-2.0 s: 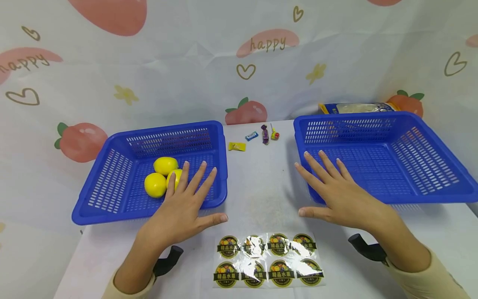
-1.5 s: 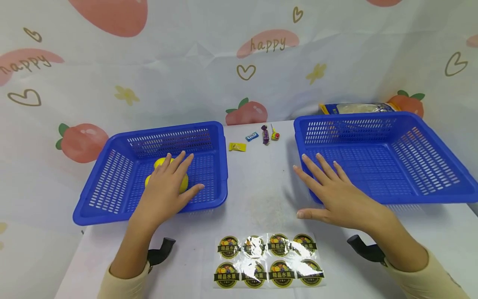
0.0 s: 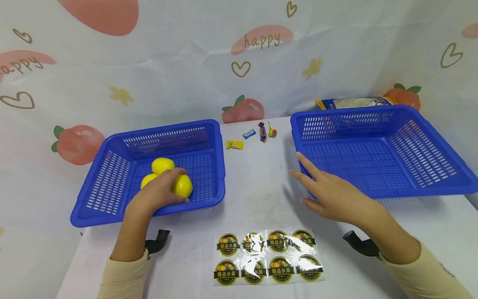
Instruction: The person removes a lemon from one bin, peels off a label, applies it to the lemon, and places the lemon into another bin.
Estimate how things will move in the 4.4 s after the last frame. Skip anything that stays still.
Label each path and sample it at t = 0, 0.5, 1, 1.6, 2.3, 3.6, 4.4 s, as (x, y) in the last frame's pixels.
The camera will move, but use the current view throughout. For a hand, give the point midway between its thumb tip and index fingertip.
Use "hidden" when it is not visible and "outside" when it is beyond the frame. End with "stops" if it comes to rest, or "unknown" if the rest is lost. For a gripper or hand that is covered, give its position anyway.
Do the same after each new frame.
yellow lemon: (181, 185) (182, 186) (181, 187) (183, 176) (198, 172) (259, 211) (255, 206)
left hand: (184, 187) (185, 188) (184, 189) (185, 178) (202, 175) (264, 214) (258, 209)

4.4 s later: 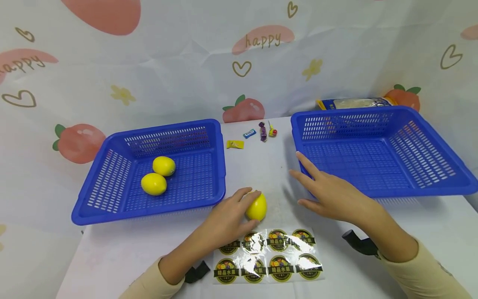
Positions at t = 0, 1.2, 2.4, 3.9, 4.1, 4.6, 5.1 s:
left hand: (258, 208) (240, 227) (230, 249) stops
right hand: (293, 189) (291, 189) (265, 249) stops

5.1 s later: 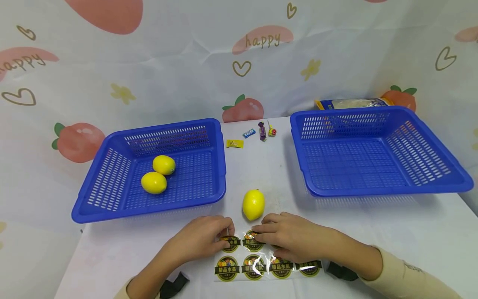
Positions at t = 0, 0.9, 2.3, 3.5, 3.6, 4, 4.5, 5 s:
yellow lemon: (253, 204) (253, 204) (253, 204) (267, 204) stops
round black and gold label: (229, 242) (229, 244) (229, 245) (261, 205) stops
left hand: (227, 245) (227, 246) (226, 244) (258, 205) (260, 202) (261, 196) (263, 195) (259, 197)
right hand: (262, 248) (262, 251) (246, 207) (261, 210) stops

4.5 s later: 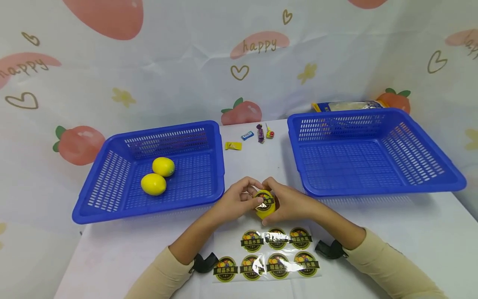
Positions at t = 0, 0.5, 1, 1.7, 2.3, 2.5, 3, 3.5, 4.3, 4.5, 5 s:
right hand: (260, 209) (259, 210) (258, 210) (259, 210) (259, 210) (258, 210) (258, 210) (255, 203) (255, 200) stops

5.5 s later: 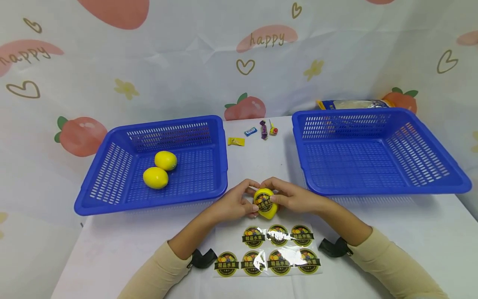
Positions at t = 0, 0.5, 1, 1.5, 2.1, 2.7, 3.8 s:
left hand: (258, 199) (257, 197) (255, 196) (257, 196) (255, 198) (250, 192) (228, 173)
right hand: (263, 195) (264, 193) (264, 191) (262, 193) (261, 202) (260, 206) (266, 209)

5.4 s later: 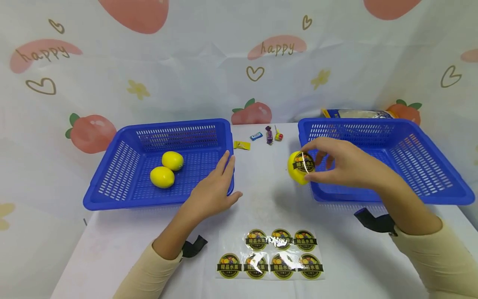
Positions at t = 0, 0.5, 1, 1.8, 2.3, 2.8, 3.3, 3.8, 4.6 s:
yellow lemon: (301, 167) (323, 143) (321, 146) (316, 149) stops
round black and gold label: (303, 164) (324, 140) (321, 142) (314, 145) stops
right hand: (302, 168) (322, 145) (322, 147) (315, 149) (317, 146) (317, 154) (299, 178) stops

